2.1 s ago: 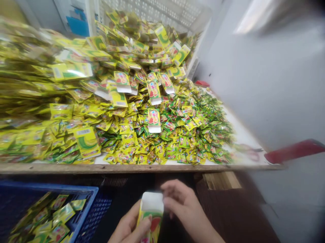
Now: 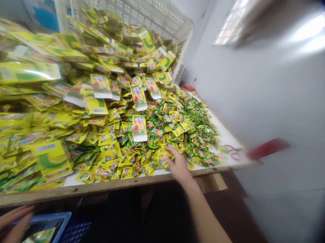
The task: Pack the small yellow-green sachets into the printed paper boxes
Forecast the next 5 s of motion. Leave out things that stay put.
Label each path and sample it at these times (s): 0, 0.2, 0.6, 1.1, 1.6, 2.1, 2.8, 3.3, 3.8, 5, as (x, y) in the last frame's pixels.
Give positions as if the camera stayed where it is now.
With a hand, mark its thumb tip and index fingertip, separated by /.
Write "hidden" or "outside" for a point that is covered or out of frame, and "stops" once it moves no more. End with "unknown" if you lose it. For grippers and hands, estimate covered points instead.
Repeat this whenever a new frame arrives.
yellow-green printed paper box: (139, 128) (139, 128) (139, 125) (152, 163) (150, 180) (146, 227) (145, 234) (139, 236) (142, 238) (138, 239)
small yellow sachets: (164, 157) (160, 159) (160, 160) (176, 152) (161, 167) (158, 182) (153, 209) hidden hidden hidden
right hand: (167, 159)/(163, 149) (167, 162)/(157, 155) (166, 171)/(158, 168) (177, 150)/(175, 147) (161, 171)/(168, 177) (148, 214)/(149, 214) (156, 216)/(160, 216) (145, 226)/(145, 229) outside/(140, 235) (146, 206)/(143, 206)

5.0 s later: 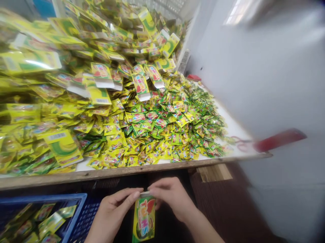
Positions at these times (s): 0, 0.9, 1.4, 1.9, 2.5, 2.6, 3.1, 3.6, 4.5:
yellow-green printed paper box: (63, 146) (63, 146) (63, 146) (63, 146) (63, 146) (63, 146) (63, 146) (63, 146) (108, 156)
small yellow-green sachets: hidden hidden (162, 149) (162, 147) (174, 155) (178, 155) (177, 147) (164, 156) (157, 139)
left hand: (141, 193)/(143, 189) (145, 218)/(148, 200) unknown
right hand: (151, 190)/(148, 190) (150, 212)/(150, 205) (164, 148)/(161, 142) (164, 152)/(159, 146) (175, 162)/(173, 156) (184, 157)/(182, 157) (180, 147)/(180, 145) (162, 156)/(161, 152) (159, 135)/(161, 139)

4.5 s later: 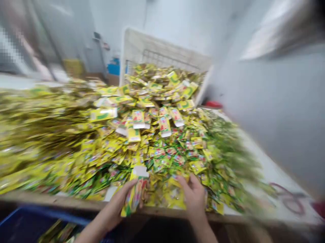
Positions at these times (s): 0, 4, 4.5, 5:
yellow-green printed paper box: (135, 192) (159, 239) hidden hidden
small green sachets: hidden hidden (181, 159) (186, 176)
left hand: (139, 181)/(147, 185) (158, 228)/(163, 216) unknown
right hand: (180, 178)/(182, 182) (164, 223)/(166, 223) (182, 159)/(186, 161) (187, 176)/(191, 179)

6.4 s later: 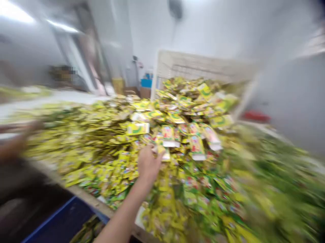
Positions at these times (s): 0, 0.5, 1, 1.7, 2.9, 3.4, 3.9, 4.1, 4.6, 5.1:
yellow-green printed paper box: (161, 148) (176, 183) (196, 229) outside outside outside outside outside outside outside

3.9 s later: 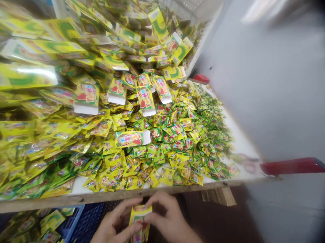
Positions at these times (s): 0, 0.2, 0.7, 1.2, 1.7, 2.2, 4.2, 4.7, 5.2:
yellow-green printed paper box: (140, 223) (138, 230) (137, 233) (141, 229) (135, 229) (140, 230) outside hidden hidden
small green sachets: hidden hidden hidden hidden hidden hidden (168, 153) (165, 174) (156, 174)
right hand: (144, 221)/(146, 210) (143, 220)/(144, 209) (145, 221)/(145, 218) (146, 212)/(150, 212) (140, 221)/(142, 212) (147, 211)/(148, 211) (169, 154)/(167, 152) (162, 178)/(163, 175) (154, 181)/(156, 176)

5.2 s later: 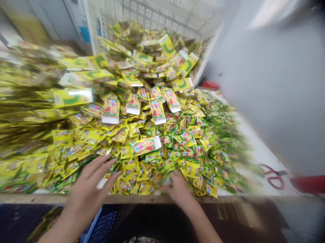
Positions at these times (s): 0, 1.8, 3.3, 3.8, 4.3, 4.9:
yellow-green printed paper box: (146, 146) hidden (155, 214) (156, 216) (157, 230) (153, 232)

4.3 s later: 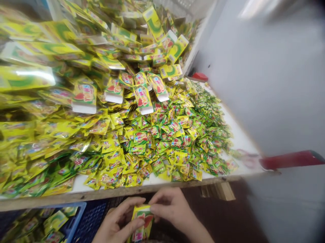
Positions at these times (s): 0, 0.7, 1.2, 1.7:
small yellow-green sachets: (160, 167) (160, 167) (158, 167) (167, 169)
right hand: (150, 206)/(150, 206) (145, 218)/(145, 214) (165, 172)/(156, 164) (176, 162)/(170, 159)

